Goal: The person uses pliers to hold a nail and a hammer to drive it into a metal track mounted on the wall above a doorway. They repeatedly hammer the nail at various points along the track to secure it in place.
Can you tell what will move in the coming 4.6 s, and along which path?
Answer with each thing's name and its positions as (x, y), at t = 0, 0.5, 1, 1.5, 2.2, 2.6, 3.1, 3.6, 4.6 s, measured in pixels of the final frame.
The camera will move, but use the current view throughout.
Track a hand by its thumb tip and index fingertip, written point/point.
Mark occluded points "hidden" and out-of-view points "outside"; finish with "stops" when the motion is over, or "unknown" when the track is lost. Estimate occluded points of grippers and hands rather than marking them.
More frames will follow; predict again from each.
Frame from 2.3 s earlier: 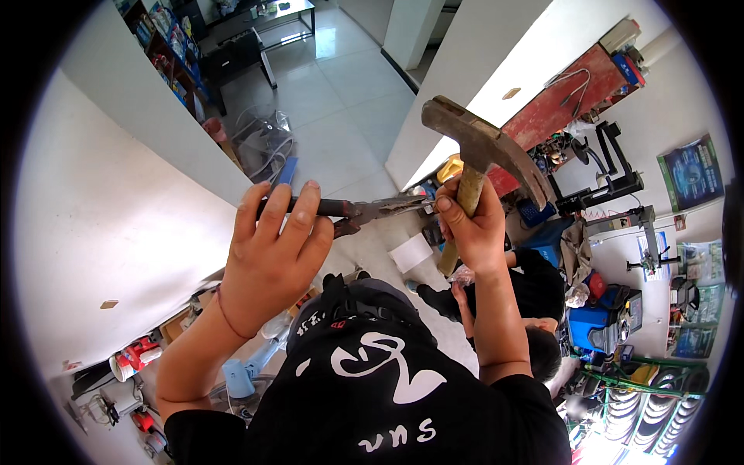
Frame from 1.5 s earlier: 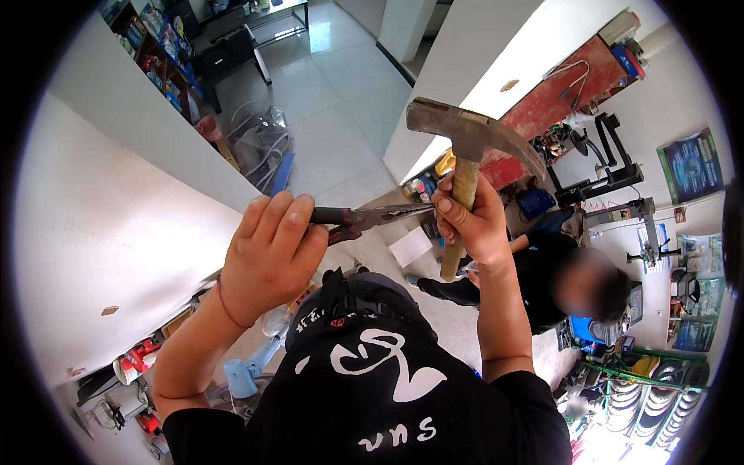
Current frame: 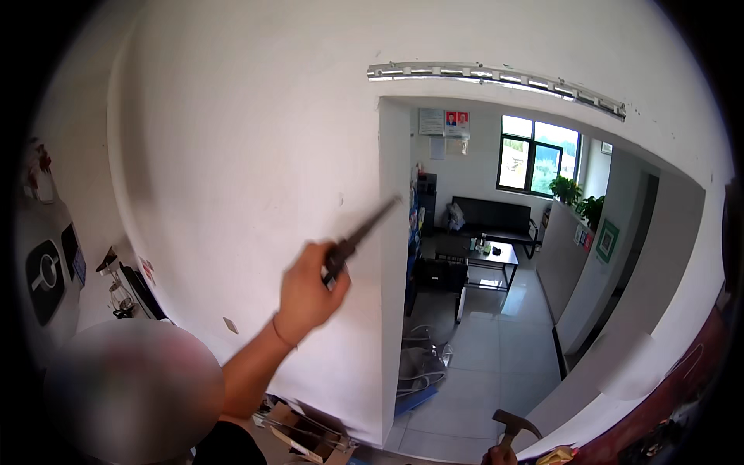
claw hammer with wooden handle: (509, 435) (503, 434) (509, 430) (487, 424) (495, 265) (445, 95) (424, 79) (425, 61) (481, 135)
dark needle-nose pliers: (352, 243) (354, 108) (358, 111) (359, 109) (367, 110) (364, 108) (364, 105) (364, 107) (325, 64)
small metal nail: (399, 199) (387, 67) (388, 73) (389, 72) (398, 74) (393, 73) (393, 72) (393, 71) hidden
left hand: (354, 294)/(349, 269) (347, 136)/(336, 123) (351, 136)/(340, 122) (351, 137)/(339, 123) (357, 138)/(346, 121) (353, 138)/(341, 124) (352, 136)/(341, 122) (351, 136)/(341, 125) (342, 80)/(333, 88)
right hand: (499, 449)/(494, 456) (495, 446)/(489, 456) (499, 442)/(492, 451) (478, 435)/(475, 446) (488, 275)/(486, 283) (436, 114)/(455, 122) (425, 97)/(448, 105) (417, 82)/(442, 90) (477, 150)/(477, 167)

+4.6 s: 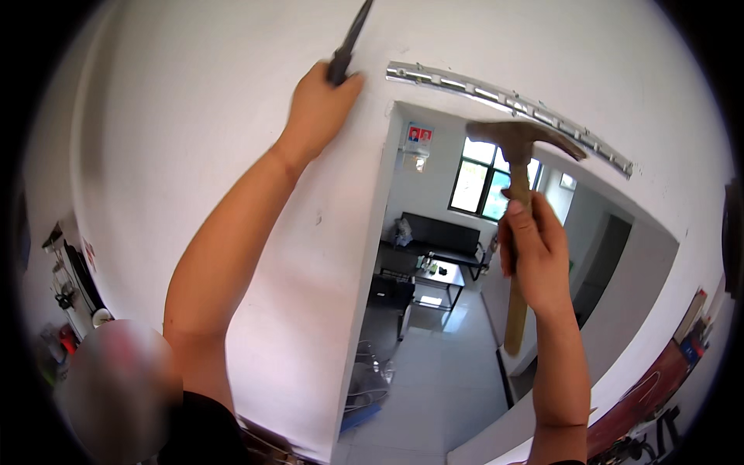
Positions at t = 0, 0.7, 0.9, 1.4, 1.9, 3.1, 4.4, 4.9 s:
claw hammer with wooden handle: (520, 180) (516, 70) (473, 86) (462, 92) (494, 76) (462, 102) (487, 77) (490, 91)
dark needle-nose pliers: (345, 52) (388, 39) (396, 41) (391, 37) (390, 40) (394, 40) (386, 38) (398, 39)
left hand: (362, 76)/(345, 83) (402, 67)/(363, 59) (412, 69)/(373, 60) (408, 64)/(373, 58) (404, 67)/(368, 59) (406, 64)/(375, 59) (397, 67)/(363, 56) (407, 63)/(372, 52)
right hand: (516, 197)/(504, 212) (501, 89)/(516, 110) (480, 106)/(500, 119) (461, 112)/(484, 122) (480, 99)/(502, 118) (460, 115)/(487, 138) (460, 105)/(488, 132) (478, 109)/(502, 128)

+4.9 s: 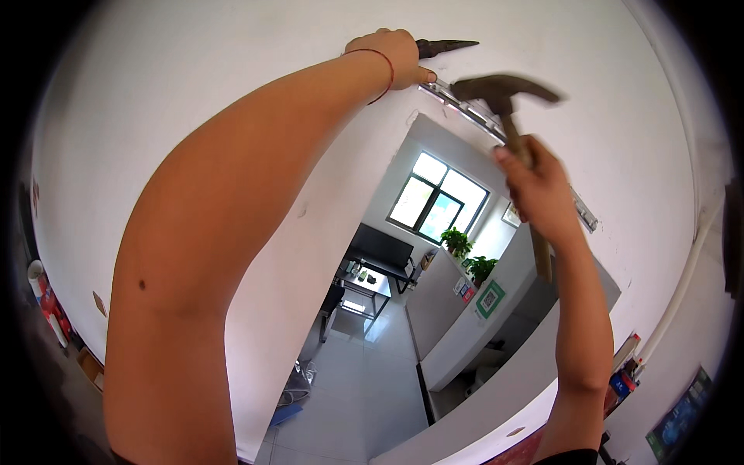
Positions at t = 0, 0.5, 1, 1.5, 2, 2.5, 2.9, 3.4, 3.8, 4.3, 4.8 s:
claw hammer with wooden handle: (511, 130) (521, 122) (486, 120) (538, 111) (495, 111) (504, 115) (485, 119) (521, 247) (398, 404) (385, 458) outside
dark needle-nose pliers: (430, 49) (426, 42) (423, 43) (423, 45) (425, 44) (423, 41) (421, 43) (411, 38) (403, 48) (422, 48) (338, 134)
left hand: (431, 74)/(397, 50) (425, 72)/(391, 50) (428, 76)/(397, 53) (424, 79)/(394, 51) (428, 71)/(397, 56) (424, 74)/(395, 52) (423, 67)/(391, 53) (412, 70)/(382, 43) (404, 81)/(376, 53) (409, 76)/(398, 65) (351, 171)/(343, 181)
right hand: (498, 143)/(508, 164) (514, 139)/(521, 146) (497, 136)/(511, 149) (518, 127)/(524, 144) (492, 124)/(509, 142) (495, 129)/(513, 142) (490, 131)/(507, 144) (509, 258)/(507, 267) (392, 415)/(390, 419) outside outside

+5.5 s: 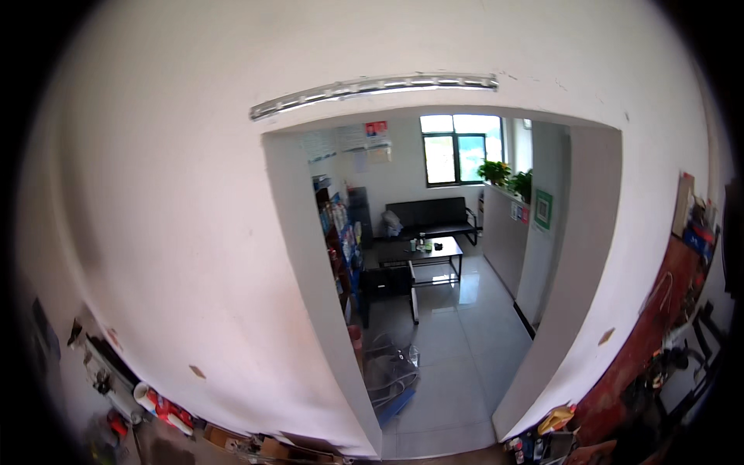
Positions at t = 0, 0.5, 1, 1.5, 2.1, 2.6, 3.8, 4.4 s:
claw hammer with wooden handle: hidden hidden hidden outside outside outside (525, 436) (515, 434)
dark needle-nose pliers: (327, 395) (373, 463) hidden hidden (362, 450) (451, 450) (453, 426) (457, 437)
left hand: (329, 437)/(326, 436) (286, 439)/(282, 437) (303, 412)/(299, 409) (362, 456)/(361, 454) (355, 456)/(357, 451) (423, 449)/(445, 437) (429, 425)/(433, 421) (431, 431)/(437, 427)
right hand: outside (507, 455)/(507, 460) outside outside outside outside (500, 440)/(500, 451) (498, 447)/(501, 445)

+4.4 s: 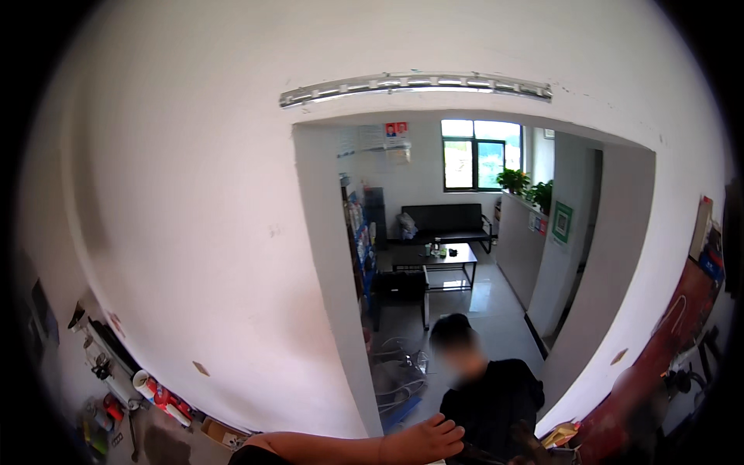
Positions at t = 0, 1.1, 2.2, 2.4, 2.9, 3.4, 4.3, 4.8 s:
claw hammer with wooden handle: (529, 446) (533, 430) (511, 425) (507, 359) (399, 64) (403, 74) (410, 70) (401, 52)
dark needle-nose pliers: (474, 453) (321, 104) (334, 106) (339, 107) (345, 105) (346, 100) (288, 70) (270, 76)
small metal nail: hidden (354, 63) (365, 73) (371, 70) stops
left hand: (447, 449)/(453, 445) (309, 140)/(303, 120) (310, 139)/(310, 126) (320, 136)/(319, 124) (321, 137)/(321, 126) (321, 130)/(319, 118) (296, 91)/(274, 91) (291, 92)/(263, 93)
right hand: (513, 460)/(515, 458) (513, 439)/(510, 449) (494, 440)/(493, 444) (499, 378)/(495, 374) (400, 84)/(426, 93) (403, 93)/(428, 100) (411, 86)/(436, 97) (396, 61)/(425, 77)

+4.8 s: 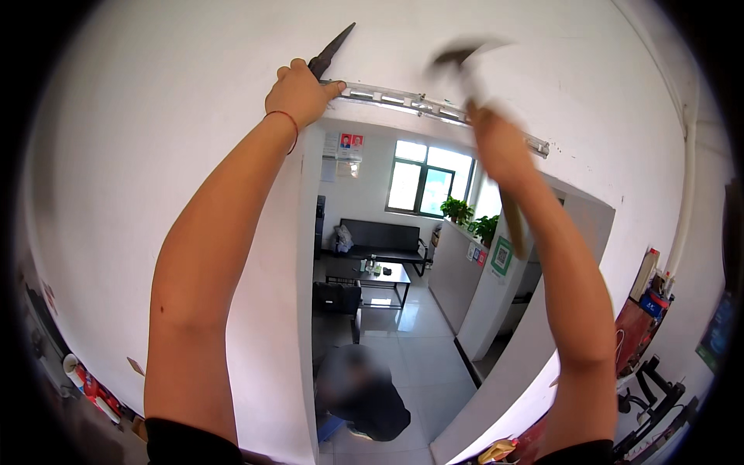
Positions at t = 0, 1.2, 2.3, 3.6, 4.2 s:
claw hammer with wooden handle: (474, 93) (473, 115) (532, 214) (511, 373) (506, 184)
dark needle-nose pliers: (322, 62) (332, 62) (319, 65) (399, 64) (352, 62)
left hand: (340, 86)/(305, 76) (346, 87)/(311, 79) (333, 88)/(303, 81) (381, 83)/(375, 69) (355, 81)/(350, 72)
right hand: (471, 100)/(483, 122) (467, 127)/(485, 139) (527, 224)/(509, 233) (509, 376)/(499, 384) (511, 185)/(500, 213)

